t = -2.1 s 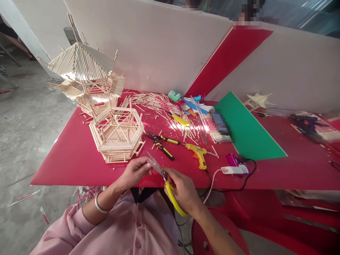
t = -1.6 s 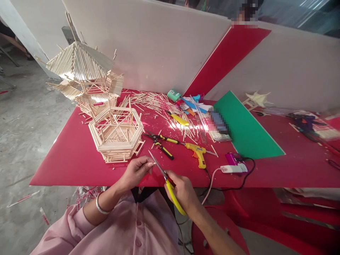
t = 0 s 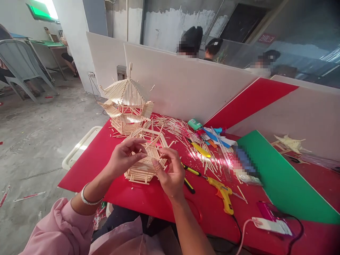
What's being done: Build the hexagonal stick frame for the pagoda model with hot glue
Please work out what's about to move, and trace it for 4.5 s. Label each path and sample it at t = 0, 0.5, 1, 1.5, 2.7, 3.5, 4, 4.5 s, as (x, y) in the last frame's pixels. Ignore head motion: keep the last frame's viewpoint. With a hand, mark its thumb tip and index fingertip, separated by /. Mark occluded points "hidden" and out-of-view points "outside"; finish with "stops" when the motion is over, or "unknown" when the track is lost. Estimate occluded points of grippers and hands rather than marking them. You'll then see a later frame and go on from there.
right hand: (155, 159)/(160, 151) (155, 156)/(165, 140) (156, 156)/(162, 141) (156, 156)/(162, 142) (155, 156)/(160, 142) (155, 157)/(160, 143) (155, 157)/(159, 143) (156, 160)/(163, 144)

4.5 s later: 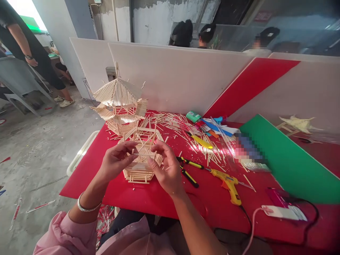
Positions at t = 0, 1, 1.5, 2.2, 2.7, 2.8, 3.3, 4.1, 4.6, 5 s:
yellow hot glue gun: (227, 181) (236, 181) (228, 184) (171, 168) (189, 179) (198, 184) (293, 238) (269, 212) (259, 204) (277, 207)
short wooden stick: (143, 146) (142, 146) (145, 145) (130, 161) (138, 171) (146, 175) (197, 185) (203, 178) (200, 175) (203, 183)
left hand: (138, 156)/(138, 144) (139, 156)/(139, 146) (136, 145)/(134, 137) (118, 163)/(117, 163) (130, 170)/(126, 164) (135, 173)/(130, 167) (191, 176)/(187, 175) (191, 169)/(191, 169) (188, 168)/(187, 168) (211, 185)/(203, 182)
right hand: (151, 159)/(156, 142) (229, 189)/(233, 185) (207, 189)/(218, 187) (162, 169)/(176, 164) (173, 180)/(187, 182) (180, 184)/(192, 188) (249, 221)/(268, 237) (247, 205)/(266, 206) (242, 202)/(262, 198) (254, 201)/(278, 202)

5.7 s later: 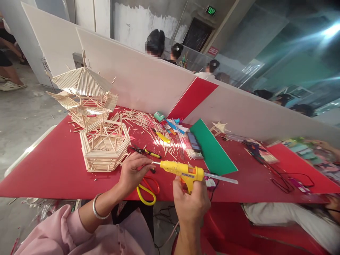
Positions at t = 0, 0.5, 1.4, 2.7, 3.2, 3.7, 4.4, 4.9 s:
yellow hot glue gun: (185, 172) (184, 172) (169, 176) stops
short wooden stick: (154, 163) (153, 163) (132, 165) (96, 157) (92, 142) (95, 140) stops
left hand: (154, 164)/(154, 164) (154, 165)/(154, 165) (132, 165)/(127, 165) (95, 153)/(99, 154) (82, 142)/(85, 132) unknown
right hand: (180, 174)/(189, 169) (179, 175)/(187, 170) (146, 188)/(144, 185) (98, 150)/(100, 166) (100, 144)/(103, 150) (100, 142)/(104, 150) (101, 141)/(104, 147) (100, 141)/(104, 145)

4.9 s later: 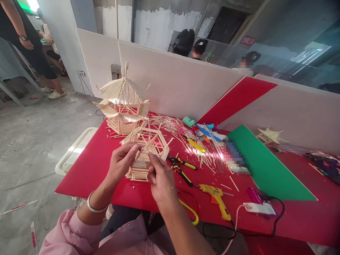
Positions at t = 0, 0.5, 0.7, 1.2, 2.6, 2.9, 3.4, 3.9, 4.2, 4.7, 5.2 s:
left hand: (138, 146)/(143, 149) (139, 146)/(143, 149) (139, 146)/(143, 149) (138, 147)/(142, 150) (144, 155)/(144, 152) (144, 156)/(144, 152) (142, 154)/(144, 152) stops

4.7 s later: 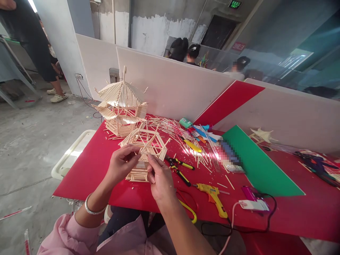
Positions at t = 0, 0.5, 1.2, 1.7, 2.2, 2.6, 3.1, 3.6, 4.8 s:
short wooden stick: (143, 150) (144, 150) (144, 150) (145, 148) (152, 146) (149, 146) (148, 147) (148, 146) (144, 145)
left hand: (140, 155)/(142, 152) (140, 154)/(143, 152) (140, 154)/(142, 152) (140, 155)/(142, 152) (145, 150)/(145, 150) (143, 149)/(144, 150) (141, 150)/(143, 150) (141, 150)/(142, 150) (114, 151)/(116, 153)
right hand: (148, 154)/(147, 159) (148, 153)/(147, 159) (148, 154)/(147, 160) (153, 160)/(150, 165) (169, 155)/(165, 149) (162, 151)/(158, 147) (163, 152)/(159, 148) (163, 152)/(158, 148) (201, 173)/(196, 169)

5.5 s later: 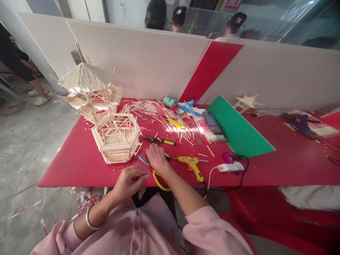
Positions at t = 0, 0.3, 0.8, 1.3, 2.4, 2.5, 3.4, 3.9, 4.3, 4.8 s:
short wooden stick: (139, 149) (139, 149) (158, 163) (156, 158) (115, 145) (116, 144) (159, 151) (156, 146) (152, 146) (118, 150)
short wooden stick: hidden hidden hidden hidden hidden hidden (180, 135) (179, 137) (146, 150) (119, 142)
left hand: (148, 174)/(150, 177) (148, 172)/(151, 176) (152, 168)/(154, 162) (154, 163)/(153, 165) (108, 146)/(111, 149) (108, 145)/(110, 148) (162, 154)/(163, 152) (162, 154)/(162, 154) (149, 154)/(152, 158) (112, 148)/(115, 147)
right hand: (151, 151)/(148, 153) (148, 150)/(148, 153) (161, 160)/(161, 158) (183, 141)/(183, 142) (114, 144)/(117, 146) (115, 144)/(119, 144) (183, 138)/(184, 139) (180, 143)/(179, 143) (150, 164)/(146, 168) (120, 145)/(123, 149)

